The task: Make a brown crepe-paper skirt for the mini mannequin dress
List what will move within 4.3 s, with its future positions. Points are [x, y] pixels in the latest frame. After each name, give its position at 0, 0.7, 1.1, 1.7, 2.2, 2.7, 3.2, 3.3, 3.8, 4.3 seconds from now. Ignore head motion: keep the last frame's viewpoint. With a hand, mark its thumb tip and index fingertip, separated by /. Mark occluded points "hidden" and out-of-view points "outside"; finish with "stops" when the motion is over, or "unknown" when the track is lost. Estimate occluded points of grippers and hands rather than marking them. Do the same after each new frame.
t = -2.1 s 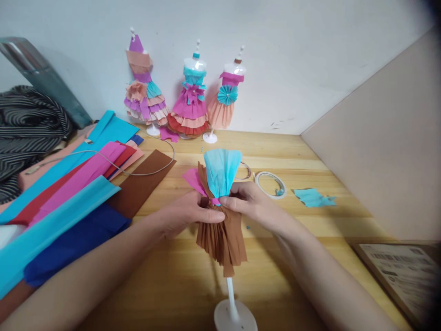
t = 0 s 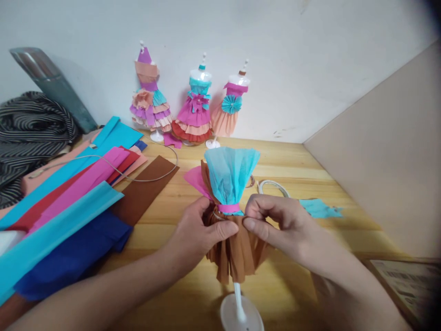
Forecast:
mini mannequin with turquoise paper bodice: [230, 228] [231, 225] [228, 227] [219, 222] [220, 221] [222, 219] [221, 217] [221, 217] [223, 221] [225, 226]
pleated brown crepe-paper strip: [238, 246] [239, 244] [234, 243] [226, 240] [233, 242] [246, 237] [249, 235] [250, 237] [255, 236] [264, 235]
left hand: [241, 224]/[231, 211] [236, 216]/[229, 208] [228, 209]/[233, 209] [204, 186]/[224, 199] [211, 192]/[224, 207] [217, 198]/[225, 206] [221, 201]/[222, 200] [221, 201]/[222, 200] [223, 203]/[224, 204] [226, 208]/[224, 209]
right hand: [239, 219]/[260, 230] [240, 209]/[257, 222] [229, 211]/[249, 220] [232, 237]/[249, 239] [247, 254]/[263, 249] [252, 214]/[259, 219] [243, 225]/[272, 229] [243, 226]/[273, 229] [251, 221]/[276, 222] [262, 210]/[270, 211]

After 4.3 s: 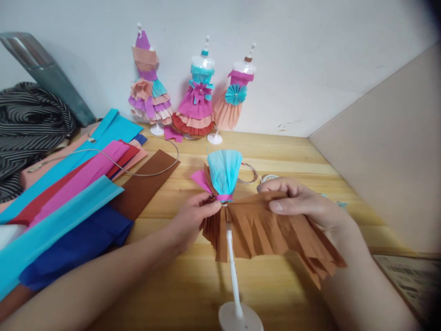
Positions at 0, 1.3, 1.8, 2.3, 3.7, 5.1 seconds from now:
mini mannequin with turquoise paper bodice: [227, 222] [208, 200] [210, 201] [208, 202] [203, 212] [203, 212]
pleated brown crepe-paper strip: [267, 230] [246, 260] [252, 259] [252, 259] [255, 247] [229, 218]
left hand: [228, 203]/[226, 204] [201, 174]/[207, 183] [197, 179]/[194, 176] [201, 180]/[197, 191] [238, 222]/[216, 244] [233, 224]/[233, 213]
right hand: [267, 205]/[275, 206] [221, 227]/[204, 229] [207, 229]/[214, 230] [208, 225]/[216, 226] [262, 215]/[261, 217] [231, 209]/[222, 190]

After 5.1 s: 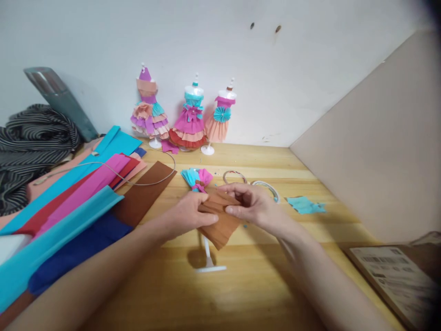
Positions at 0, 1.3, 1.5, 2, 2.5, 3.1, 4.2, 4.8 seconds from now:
pleated brown crepe-paper strip: [220, 217] [212, 179] [214, 179] [216, 193] [212, 199] [212, 198] [234, 213] [169, 212]
left hand: [224, 221]/[224, 214] [172, 164]/[192, 159] [171, 164]/[189, 162] [201, 179]/[197, 181] [193, 174]/[195, 183] [195, 181]/[196, 183] [247, 225]/[247, 218] [143, 189]/[152, 184]
right hand: [223, 209]/[215, 194] [237, 182]/[238, 187] [246, 179]/[245, 176] [235, 183]/[233, 177] [226, 192]/[226, 189] [226, 196]/[223, 183] [238, 216]/[239, 228] [213, 275]/[207, 276]

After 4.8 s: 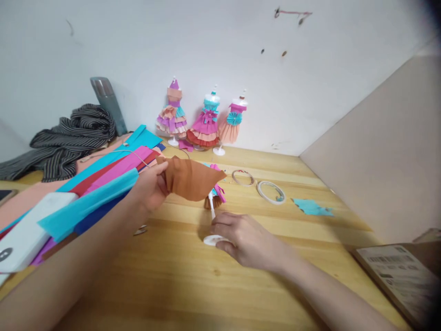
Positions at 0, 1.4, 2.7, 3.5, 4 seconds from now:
pleated brown crepe-paper strip: [189, 179] [193, 269] [194, 272] [194, 272] [188, 273]
left hand: [168, 165]/[176, 161] [186, 226]/[193, 205] [188, 229]/[189, 231] [189, 228]/[187, 233] [189, 226]/[185, 233]
right hand: [220, 239]/[214, 240] [211, 237]/[211, 216] [202, 230]/[196, 226] [202, 227]/[197, 223] [201, 228]/[197, 231]

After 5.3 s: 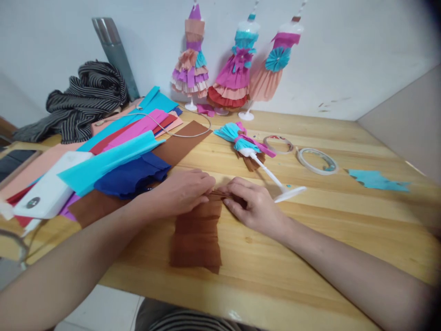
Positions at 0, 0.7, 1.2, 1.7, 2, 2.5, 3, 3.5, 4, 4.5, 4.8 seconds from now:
pleated brown crepe-paper strip: [198, 232] [200, 233] [225, 240] [223, 238] [218, 233] [213, 231] [210, 232] stops
left hand: [206, 198]/[204, 197] [205, 191]/[213, 197] [215, 212]/[213, 202] [218, 214]/[213, 204] [211, 201]/[211, 204] [213, 201]/[210, 204] [213, 200]/[210, 204] [214, 200]/[211, 208] [211, 197]/[208, 202] [210, 200]/[214, 199] [208, 198]/[206, 201]
right hand: [227, 197]/[218, 197] [229, 197]/[223, 201] [234, 194]/[227, 193] [233, 195]/[232, 197] [234, 191]/[233, 195] [232, 192]/[235, 199] [229, 196]/[231, 202] [224, 207]/[218, 188] [224, 205]/[225, 201] [230, 195]/[226, 202] [229, 194]/[228, 202]

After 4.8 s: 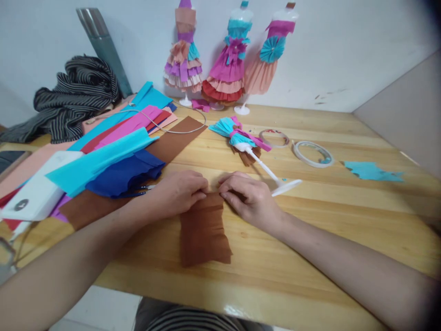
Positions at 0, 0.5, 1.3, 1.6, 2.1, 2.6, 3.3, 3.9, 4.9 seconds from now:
pleated brown crepe-paper strip: [205, 230] [207, 233] [209, 220] [209, 220] [200, 219] [205, 216] [210, 215] stops
left hand: [203, 194]/[201, 198] [213, 195]/[210, 200] [222, 205]/[222, 175] [228, 186]/[226, 186] [222, 187]/[221, 183] [219, 201]/[225, 190] [210, 191]/[220, 188] [212, 191]/[222, 187] [212, 198]/[205, 200]
right hand: [224, 190]/[222, 198] [222, 196]/[217, 198] [227, 189]/[222, 189] [227, 190]/[220, 192] [221, 202]/[217, 192] [228, 193]/[222, 194] [227, 186]/[224, 189] [228, 187]/[223, 191] [223, 194]/[219, 197]

